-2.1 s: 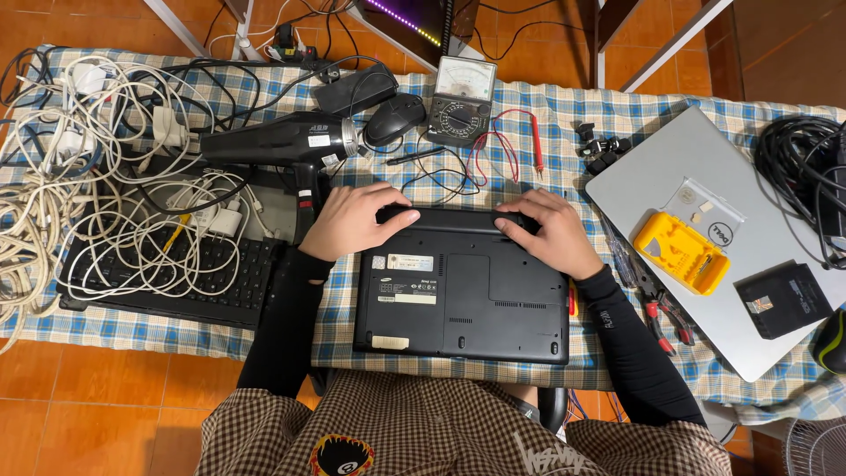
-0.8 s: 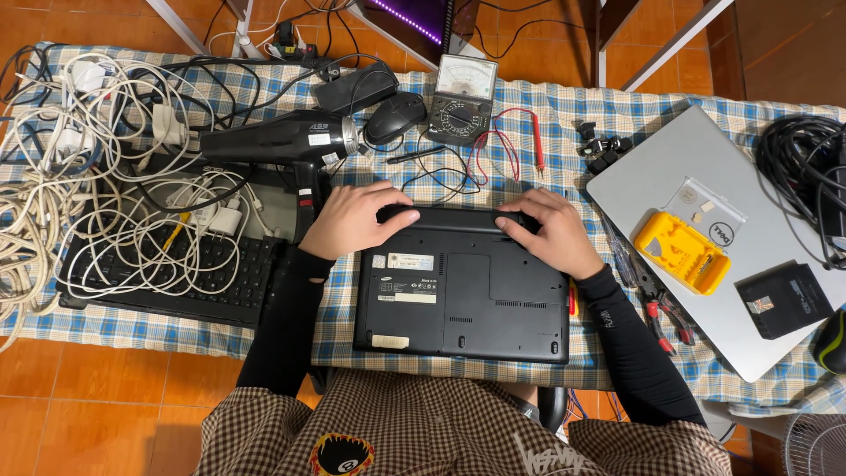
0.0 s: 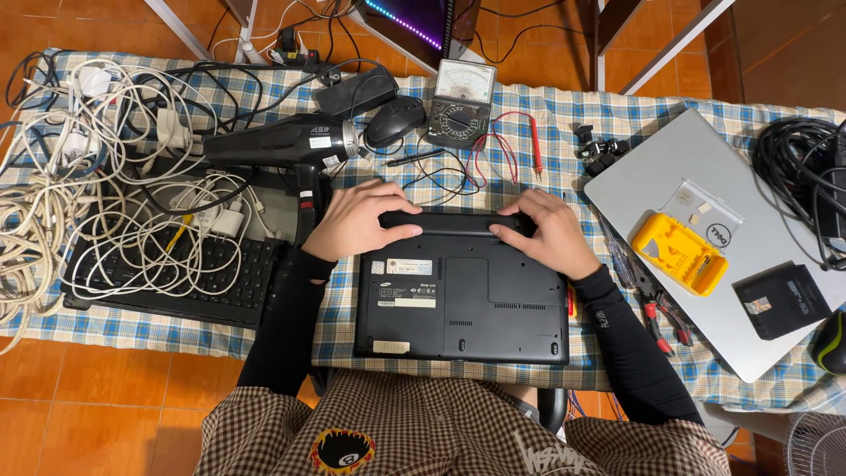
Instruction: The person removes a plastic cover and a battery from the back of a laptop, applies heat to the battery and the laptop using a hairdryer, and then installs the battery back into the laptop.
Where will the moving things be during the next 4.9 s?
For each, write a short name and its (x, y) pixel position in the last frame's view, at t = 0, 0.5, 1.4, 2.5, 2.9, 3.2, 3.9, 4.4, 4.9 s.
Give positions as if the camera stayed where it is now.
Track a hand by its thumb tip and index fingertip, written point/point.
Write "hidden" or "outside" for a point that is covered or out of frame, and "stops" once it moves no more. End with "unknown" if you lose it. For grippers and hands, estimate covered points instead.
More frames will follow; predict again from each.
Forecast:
black hair dryer: (295, 144) (295, 144) (295, 144) (634, 278) (649, 334) (648, 329) (607, 327) (590, 318) (571, 311)
left hand: (418, 234)/(415, 212) (420, 253)/(414, 216) (339, 207)/(298, 179) (407, 319)/(382, 295) (391, 299)/(366, 266) (394, 297)/(373, 266) (394, 297)/(377, 266) (395, 296)/(381, 266) (396, 295)/(385, 267)
right hand: (495, 229)/(508, 215) (507, 243)/(505, 213) (530, 289)/(526, 254) (583, 329)/(564, 354) (600, 387)/(593, 370) (594, 380)/(588, 363) (567, 380)/(558, 371) (551, 373)/(544, 368) (535, 365)/(531, 372)

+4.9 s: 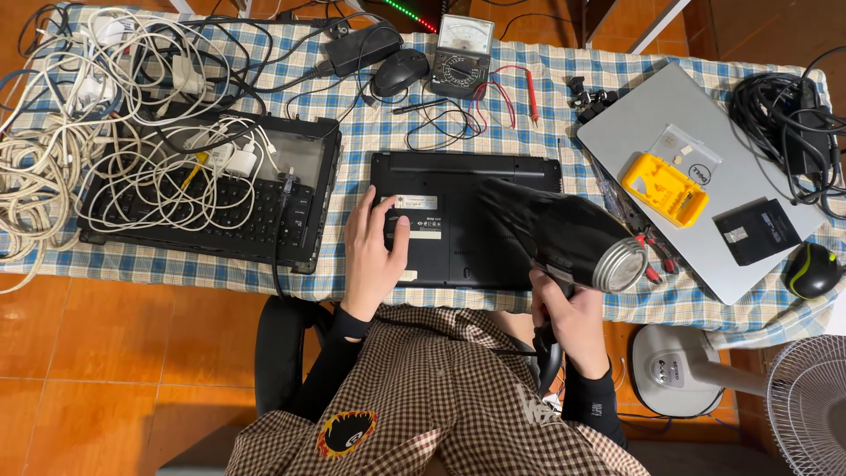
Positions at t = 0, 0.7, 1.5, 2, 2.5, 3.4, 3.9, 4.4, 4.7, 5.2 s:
black hair dryer: (567, 237) (559, 237) (565, 235) (570, 233) (569, 232) (539, 230) (529, 229) (515, 225) (510, 226) (508, 226)
right hand: (536, 276)/(532, 284) (531, 277)/(528, 285) (533, 273)/(530, 275) (538, 271)/(533, 268) (538, 271)/(533, 272) (516, 271)/(510, 277) (509, 273)/(504, 272) (495, 270)/(490, 268) stops

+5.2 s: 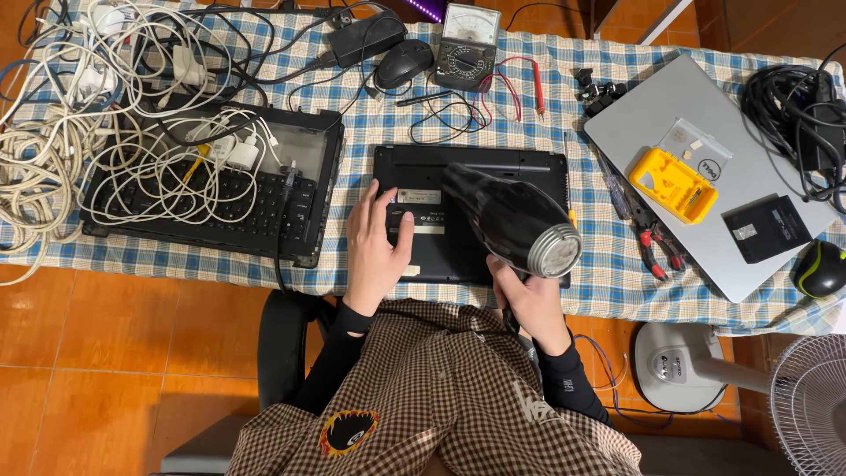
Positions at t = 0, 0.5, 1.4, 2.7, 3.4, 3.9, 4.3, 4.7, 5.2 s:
black hair dryer: (513, 219) (513, 218) (497, 213) (487, 211) (481, 209) (475, 208) stops
left hand: (409, 218)/(392, 191) (408, 218)/(390, 189) (409, 218)/(378, 183) (406, 218)/(369, 183) (396, 215)/(364, 182) (386, 212)/(351, 181) (387, 214)/(350, 182) (370, 243)/(341, 219) (438, 382)/(419, 354)
right hand: (494, 262)/(489, 259) (494, 261)/(487, 258) (481, 258)/(476, 255) (472, 257)/(466, 255) (469, 254)/(464, 250) (465, 254)/(460, 247) stops

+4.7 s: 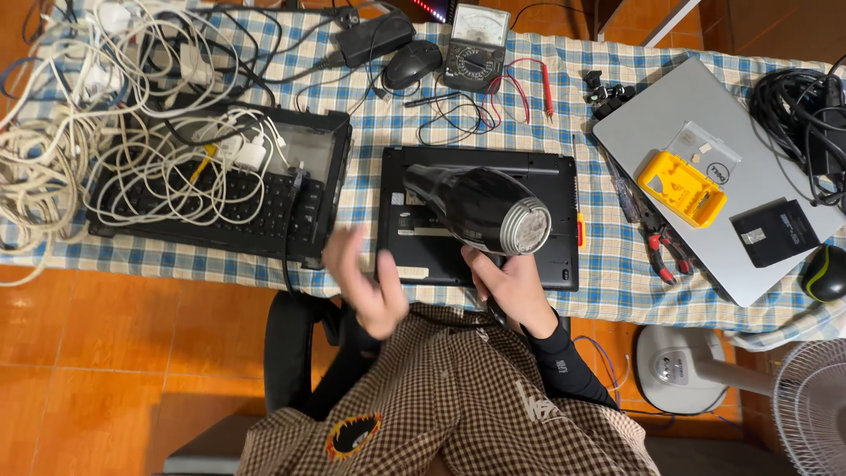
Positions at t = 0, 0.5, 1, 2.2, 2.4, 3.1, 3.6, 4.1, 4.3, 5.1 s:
left hand: (380, 243)/(351, 220) (452, 385)/(435, 357) (462, 427)/(442, 407) outside outside outside (456, 475)/(434, 470) (400, 241)/(379, 209) (408, 236)/(388, 203) (409, 236)/(381, 203)

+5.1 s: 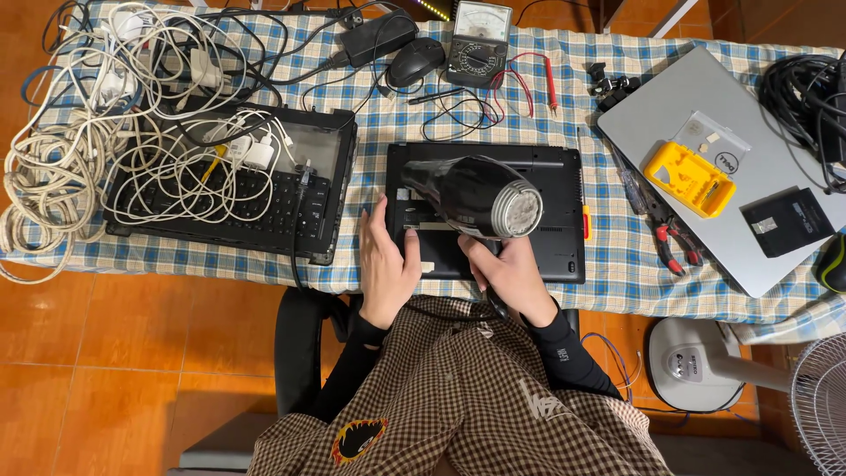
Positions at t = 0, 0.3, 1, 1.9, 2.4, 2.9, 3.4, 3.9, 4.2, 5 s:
black hair dryer: (475, 194) (477, 191) (473, 177) (639, 204) (664, 240) (663, 263) (652, 273) (632, 268) (625, 255) (576, 241)
right hand: (465, 241)/(460, 232) (468, 237)/(462, 231) (462, 224)/(461, 218) (610, 250)/(605, 248) (636, 288)/(629, 284) (642, 314)/(640, 314) (634, 326)/(629, 319) (607, 319)/(606, 323) (597, 303)/(595, 303) (554, 287)/(548, 283)

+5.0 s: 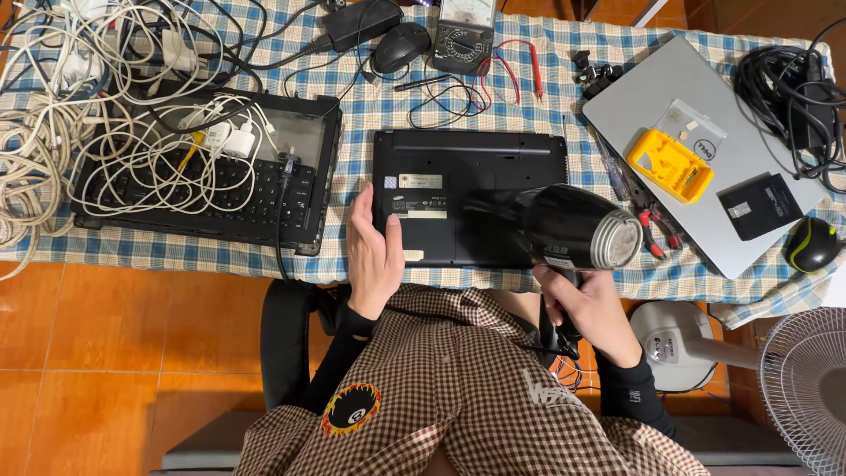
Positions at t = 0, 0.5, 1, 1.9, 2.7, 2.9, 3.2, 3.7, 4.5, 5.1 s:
black hair dryer: (563, 227) (541, 220) (520, 227) (496, 245) (446, 250) (445, 234) (445, 169) (446, 126) (435, 116) (444, 117)
left hand: (394, 219)/(365, 190) (394, 218)/(366, 191) (392, 218)/(365, 191) (366, 225)/(345, 192) (298, 238)/(282, 201) (303, 257)/(284, 223) (325, 268)/(308, 241) (337, 266)/(320, 247) (346, 267)/(329, 250) (346, 267)/(332, 252)
right hand: (541, 274)/(536, 269) (525, 266)/(518, 266) (510, 277)/(505, 278) (498, 296)/(489, 287) (457, 300)/(447, 290) (454, 286)/(442, 275) (442, 225)/(435, 221) (435, 179)/(433, 187) (427, 173)/(423, 174) (435, 172)/(429, 173)

